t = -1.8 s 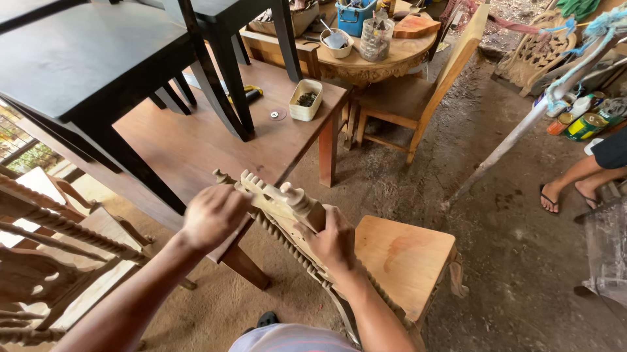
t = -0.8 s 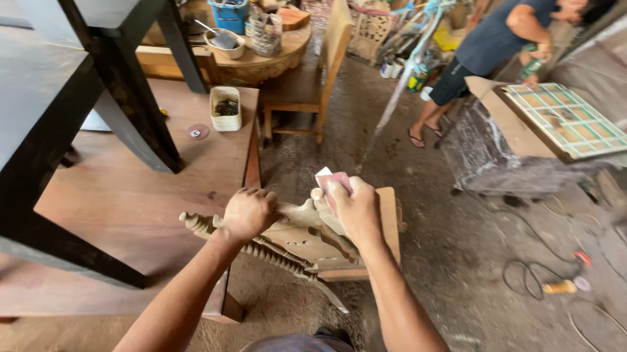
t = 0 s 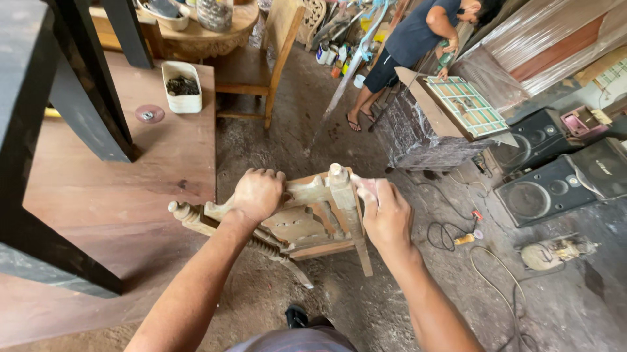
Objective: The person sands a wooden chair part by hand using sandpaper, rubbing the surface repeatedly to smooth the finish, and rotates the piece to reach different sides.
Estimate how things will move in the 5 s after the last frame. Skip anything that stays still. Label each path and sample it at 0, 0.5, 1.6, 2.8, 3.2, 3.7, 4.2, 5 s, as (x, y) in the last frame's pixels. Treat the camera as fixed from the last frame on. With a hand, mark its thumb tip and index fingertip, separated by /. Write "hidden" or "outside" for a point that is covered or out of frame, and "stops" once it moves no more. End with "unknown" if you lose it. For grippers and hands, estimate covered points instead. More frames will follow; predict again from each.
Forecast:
carved wooden chair: (299, 221) (298, 226) (305, 208) (355, 208) (356, 212) (359, 210) (353, 210) (345, 206)
piece of reddish sandpaper: (364, 187) (316, 161) (345, 243) (315, 139) (311, 134) (323, 152) (339, 153) (325, 123)
left hand: (290, 200)/(277, 186) (291, 201)/(279, 188) (347, 278)/(348, 224) (331, 151)/(305, 138) (325, 156)/(313, 146) (332, 160)/(323, 139) (342, 172)/(348, 142) (334, 138)/(322, 123)
right hand: (362, 191)/(367, 186) (320, 171)/(326, 172) (341, 249)/(352, 243) (326, 187)/(330, 171) (327, 187)/(331, 175) (329, 188)/(335, 173) (331, 185)/(333, 174) (326, 185)/(337, 171)

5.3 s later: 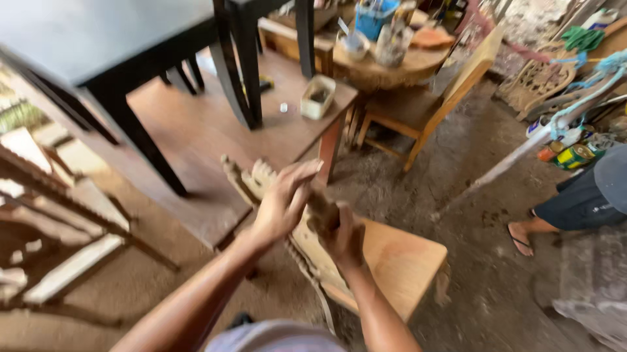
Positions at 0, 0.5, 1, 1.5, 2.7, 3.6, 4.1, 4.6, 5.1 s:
carved wooden chair: (323, 257) (323, 264) (320, 263) (292, 238) (287, 244) (294, 246) (288, 253) (285, 253) (293, 250)
piece of reddish sandpaper: (312, 171) (290, 195) (299, 152) (271, 264) (276, 194) (319, 194) (302, 187) (287, 196) (292, 192)
left hand: (307, 188)/(318, 168) (297, 194)/(315, 199) (298, 158)/(299, 151) (276, 230)/(290, 237) (289, 163)/(279, 174) stops
right hand: (309, 215)/(332, 213) (307, 214)/(329, 210) (306, 221)/(329, 215) (268, 270)/(288, 239) (280, 184)/(284, 186) (301, 191)/(314, 192) (296, 180)/(312, 180) (289, 188)/(294, 190) (294, 183)/(297, 185)

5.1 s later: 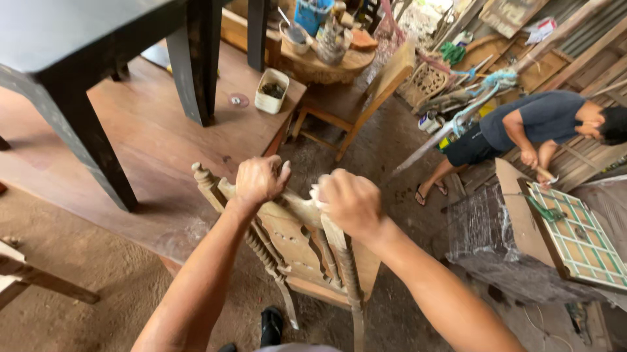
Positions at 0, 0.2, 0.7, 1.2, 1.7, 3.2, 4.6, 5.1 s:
carved wooden chair: (304, 249) (279, 248) (279, 248) (279, 248) (279, 248) (298, 246) (308, 256) (308, 256)
piece of reddish sandpaper: (316, 194) (380, 218) (344, 223) (330, 214) (356, 212) (357, 206) (292, 235) (331, 291)
left hand: (289, 165)/(277, 174) (283, 194)/(280, 176) (332, 268)/(333, 252) (358, 282)/(359, 271) (345, 281)/(346, 281) (299, 165)/(283, 168) (297, 236)/(305, 243) (323, 305)/(323, 293)
right hand: (317, 185)/(323, 187) (371, 216)/(386, 210) (352, 215)/(355, 206) (320, 228)/(328, 193) (334, 220)/(331, 195) (357, 216)/(358, 212) (368, 239)/(354, 229) (375, 311)/(371, 261)

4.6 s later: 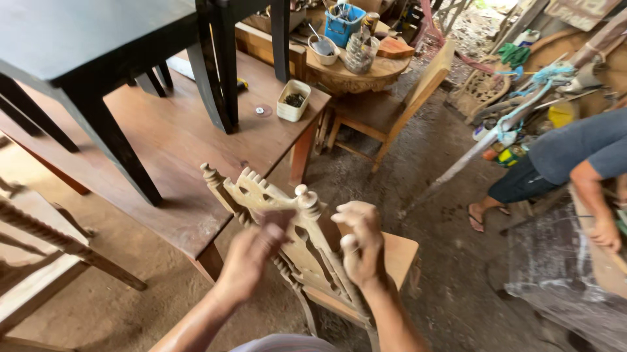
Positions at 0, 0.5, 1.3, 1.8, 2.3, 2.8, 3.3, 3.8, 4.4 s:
carved wooden chair: (313, 254) (313, 254) (301, 234) (314, 244) (313, 244) (320, 242) stops
piece of reddish sandpaper: (272, 225) (310, 289) (331, 233) (359, 279) (345, 260) (343, 291) (297, 311) (326, 306) (331, 284)
left hand: (275, 226)/(288, 235) (297, 302)/(300, 290) (296, 185)/(303, 165) (287, 158)/(284, 154) (283, 157)/(282, 154) (273, 161)/(274, 158) (281, 316)/(275, 305) (314, 317)/(322, 305) (317, 295)/(319, 293)
right hand: (341, 235)/(335, 224) (345, 317)/(354, 263) (317, 230)/(313, 224) (358, 280)/(362, 270) (350, 246)/(344, 256) (347, 290)/(356, 293) (301, 312)/(301, 317) (312, 310)/(317, 302) (325, 290)/(340, 284)

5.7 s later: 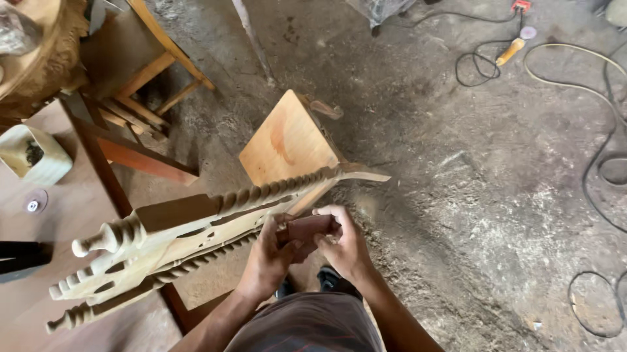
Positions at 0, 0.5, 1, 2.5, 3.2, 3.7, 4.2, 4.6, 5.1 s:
carved wooden chair: (235, 207) (235, 207) (235, 207) (220, 193) (220, 185) (217, 187) (211, 188) (210, 191) (206, 186)
piece of reddish sandpaper: (307, 233) (294, 226) (285, 213) (286, 187) (289, 166) (265, 190) (265, 181) (267, 162) (254, 172)
left hand: (298, 243)/(293, 221) (303, 242)/(277, 212) (285, 241)/(266, 214) (202, 205)/(148, 210) (207, 200)/(154, 193) (198, 183)/(156, 194) (205, 193)/(157, 193) (201, 195)/(161, 201) (203, 193)/(165, 194)
right hand: (312, 230)/(315, 206) (310, 225)/(309, 227) (299, 221)/(294, 218) (280, 180)/(284, 182) (291, 157)/(293, 169) (275, 164)/(274, 178) (269, 164)/(272, 174) (265, 149)/(276, 164) (253, 157)/(259, 174)

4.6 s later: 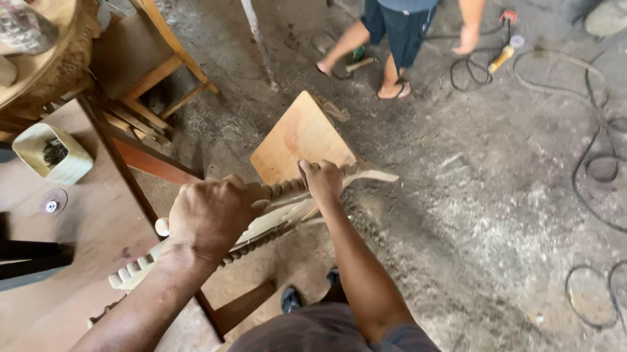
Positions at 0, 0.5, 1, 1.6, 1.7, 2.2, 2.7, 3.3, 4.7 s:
carved wooden chair: (272, 203) (270, 199) (269, 209) (260, 209) (261, 209) (261, 214) (272, 226) (272, 226) (293, 241)
piece of reddish sandpaper: (303, 174) (297, 185) (304, 197) (283, 200) (287, 197) (287, 169) (305, 254) (298, 249) (332, 222)
left hand: (264, 208)/(226, 215) (265, 206)/(230, 207) (259, 205)/(234, 210) (257, 185)/(232, 195) (259, 188)/(233, 199) (258, 184)/(230, 197) (314, 293)/(288, 253) (286, 266)/(286, 257) (252, 260)/(225, 273)
right hand: (302, 161)/(311, 176) (297, 170)/(301, 186) (298, 179)/(301, 187) (285, 187)/(298, 182) (288, 180)/(293, 185) (281, 157)/(290, 173) (311, 247)/(305, 241) (309, 250)/(309, 222) (306, 226)/(299, 224)

